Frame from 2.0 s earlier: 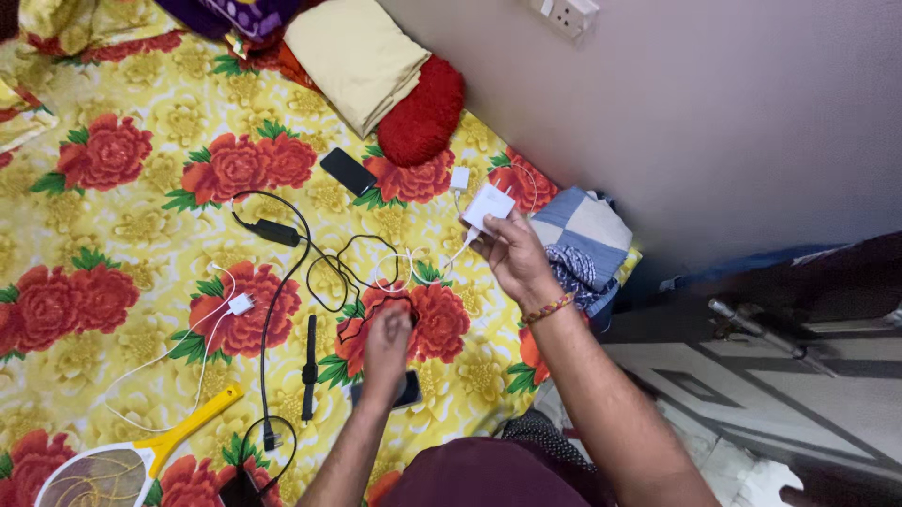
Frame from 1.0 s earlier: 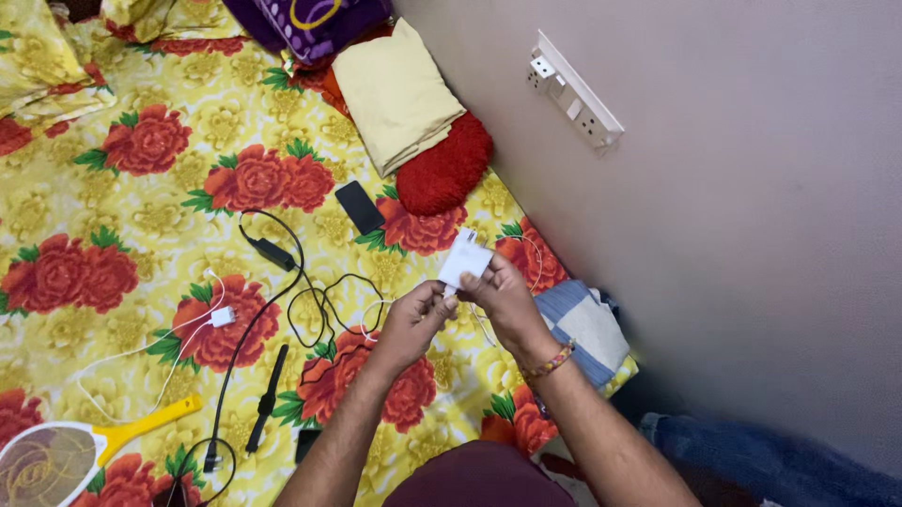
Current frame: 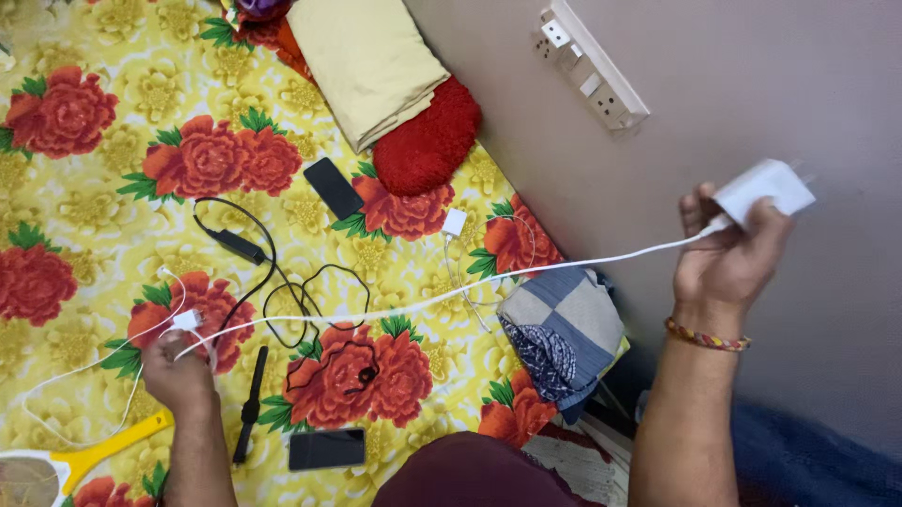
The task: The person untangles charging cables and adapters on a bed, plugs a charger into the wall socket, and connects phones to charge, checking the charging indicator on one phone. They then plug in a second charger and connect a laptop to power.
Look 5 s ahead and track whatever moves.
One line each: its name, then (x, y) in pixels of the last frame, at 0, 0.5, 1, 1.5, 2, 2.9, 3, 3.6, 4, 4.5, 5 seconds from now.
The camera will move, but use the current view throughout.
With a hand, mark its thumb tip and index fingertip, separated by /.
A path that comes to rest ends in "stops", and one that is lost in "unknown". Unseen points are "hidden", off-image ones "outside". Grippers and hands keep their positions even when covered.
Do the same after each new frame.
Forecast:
white charger with cable: (762, 193) (590, 76) (433, 270) (415, 307) stops
silver-edged smartphone: (327, 448) (327, 448) (327, 448) (311, 460) (313, 454) (283, 225) stops
black laptop power adapter with cable: (240, 246) (240, 246) (240, 246) (240, 246) (240, 246) (238, 247) (238, 255) (339, 353) (333, 361) stops
left hand: (174, 333)/(180, 333) (387, 302)/(386, 289) (377, 319)/(373, 303) (303, 474)/(285, 473) (308, 456)/(307, 447) (293, 306)/(279, 290) (297, 320)/(292, 310) (358, 448)/(360, 436) (297, 458)/(286, 444) (272, 411)/(258, 409) outside
right hand: (761, 207)/(756, 186) (593, 78)/(602, 61) (436, 278)/(441, 274) (423, 308)/(441, 298) (346, 457)/(349, 438) (325, 254)/(330, 237) (327, 297)/(331, 286) (383, 404)/(374, 391) (358, 397)/(350, 378) (267, 434)/(261, 413) (296, 438)/(283, 415)

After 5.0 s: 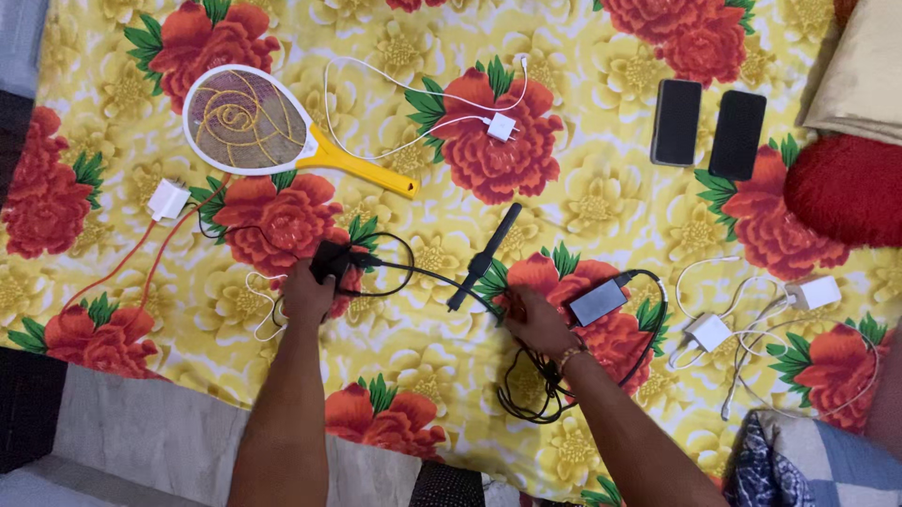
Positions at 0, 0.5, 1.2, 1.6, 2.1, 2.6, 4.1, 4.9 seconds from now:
white charger with cable: (709, 332) (709, 332) (709, 332) (709, 332) (709, 332) (709, 332) outside hidden
black smartphone: (328, 268) (337, 294) (283, 261) (514, 185) (578, 115) stops
left hand: (331, 277)/(312, 263) (330, 284)/(326, 264) (286, 276)/(270, 271) (495, 172)/(497, 160) (560, 104)/(538, 112) (574, 289)/(555, 235) outside (549, 268)/(528, 216)
right hand: (507, 321)/(510, 288) (505, 325)/(507, 298) (536, 297)/(534, 271) (614, 253)/(626, 231) (619, 266)/(632, 245) (658, 278)/(674, 273) outside (732, 264)/(756, 244)

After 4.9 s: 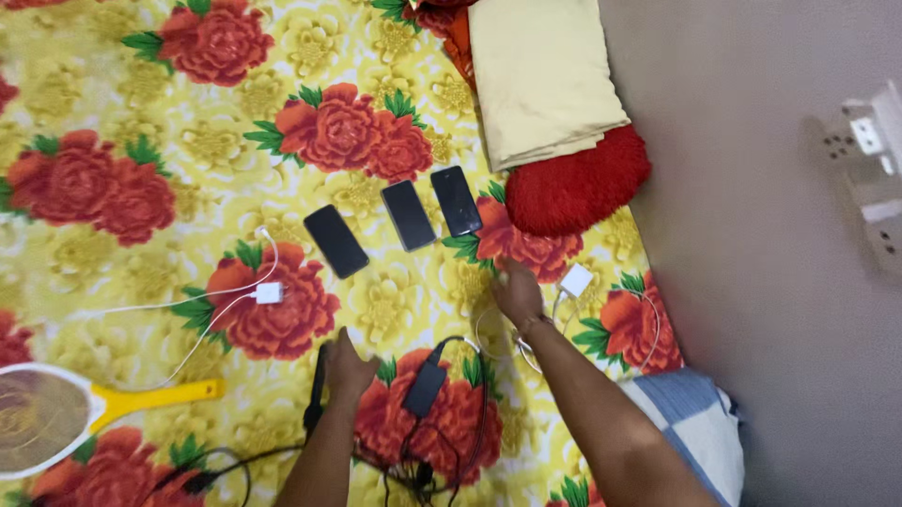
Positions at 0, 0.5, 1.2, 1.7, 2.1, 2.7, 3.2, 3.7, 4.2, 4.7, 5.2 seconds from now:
white charger with cable: (575, 280) (575, 280) (575, 280) (567, 267) (570, 287) (601, 371) (503, 367) (462, 427) (461, 427) (466, 420) (471, 414)
left hand: (380, 360)/(339, 328) (410, 348)/(334, 318) (408, 347)/(332, 317) (407, 348)/(332, 318) (385, 358)/(330, 328) outside outside outside outside (238, 431)/(221, 409) (307, 345)/(283, 320)
right hand: (496, 281)/(502, 258) (435, 208)/(467, 185) (434, 211)/(467, 189) (532, 260)/(562, 249) (563, 292)/(580, 269) (593, 381)/(605, 364) (491, 381)/(508, 357) (457, 439)/(470, 418) (457, 428)/(467, 386) (447, 400)/(456, 366) (460, 382)/(473, 350)

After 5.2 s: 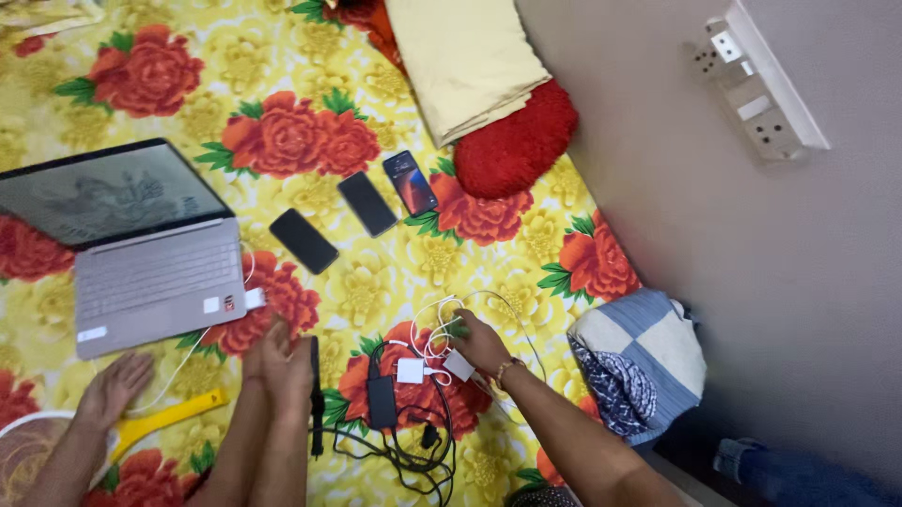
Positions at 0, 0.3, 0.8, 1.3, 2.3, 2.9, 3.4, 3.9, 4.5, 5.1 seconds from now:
white charger with cable: (459, 365) (459, 365) (459, 365) (459, 365) (528, 204) (645, 206) (696, 84) (700, 57) (701, 59) (689, 74)
left hand: (307, 334)/(281, 317) (431, 288)/(401, 240) (618, 174)/(626, 106) (472, 275)/(464, 251) (530, 257)/(505, 212) (624, 235)/(612, 195) (703, 111)/(704, 54) (711, 80)/(714, 34) (720, 77)/(707, 42) (507, 210)/(489, 194)
right hand: (452, 339)/(458, 309) (495, 249)/(518, 205) (622, 163)/(668, 111) (526, 284)/(528, 259) (519, 212)/(529, 192) (654, 208)/(652, 195) (714, 147)/(714, 134) (688, 213)/(689, 197) (683, 221)/(682, 205) (605, 291)/(605, 279)

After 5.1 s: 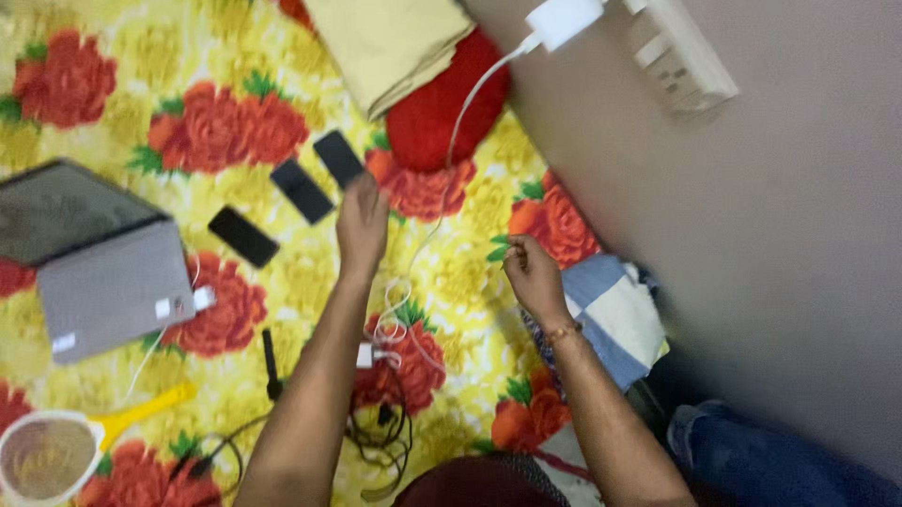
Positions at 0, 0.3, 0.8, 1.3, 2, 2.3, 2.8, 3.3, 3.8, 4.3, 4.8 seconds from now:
dark blue smartphone: (340, 158) (340, 158) (340, 158) (340, 158) (340, 158) (340, 158) (329, 161) (306, 170) (275, 194) (321, 215) (346, 205)
left hand: (384, 190)/(370, 174) (370, 395)/(366, 382) (396, 336)/(398, 315) (364, 293)/(361, 284) (376, 261)/(372, 252) (329, 225)/(316, 215) (336, 169)/(307, 168) (294, 177)/(299, 154) (206, 181)/(270, 155) (242, 200)/(307, 174) (274, 204)/(329, 170)
right hand: (508, 258)/(510, 245) (444, 336)/(442, 323) (449, 337)/(460, 317) (374, 281)/(371, 258) (372, 269)/(372, 252) (384, 261)/(388, 256) (387, 258)/(392, 258) (388, 253)/(392, 254) (406, 269)/(406, 266) (399, 271)/(403, 236) (348, 335)/(355, 314)

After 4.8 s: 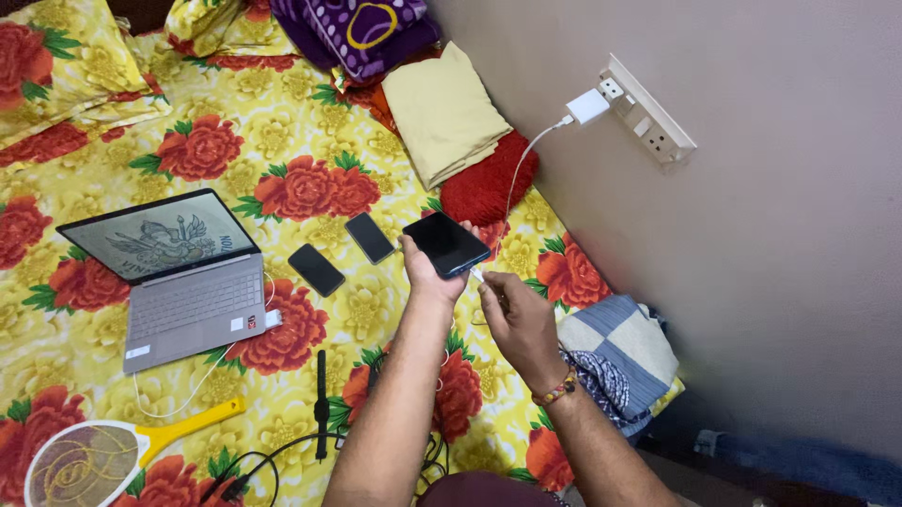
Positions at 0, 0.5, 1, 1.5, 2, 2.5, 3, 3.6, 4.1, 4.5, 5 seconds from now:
dark blue smartphone: (447, 244) (448, 242) (448, 240) (438, 236) (439, 234) (445, 233) (446, 227) (444, 225) stops
left hand: (399, 236)/(444, 216) (402, 232)/(449, 214) (401, 227)/(450, 210) (386, 224)/(445, 208) (387, 222)/(446, 203) (397, 212)/(465, 211) (396, 204)/(466, 205) stops
right hand: (483, 288)/(487, 276) (480, 295)/(486, 285) (479, 295)/(487, 285) (477, 287)/(485, 281) (473, 291)/(482, 286) (466, 304)/(477, 291) (463, 298)/(474, 281) (462, 296)/(473, 279) (455, 287)/(493, 254) (442, 284)/(482, 239) (439, 286)/(483, 236)

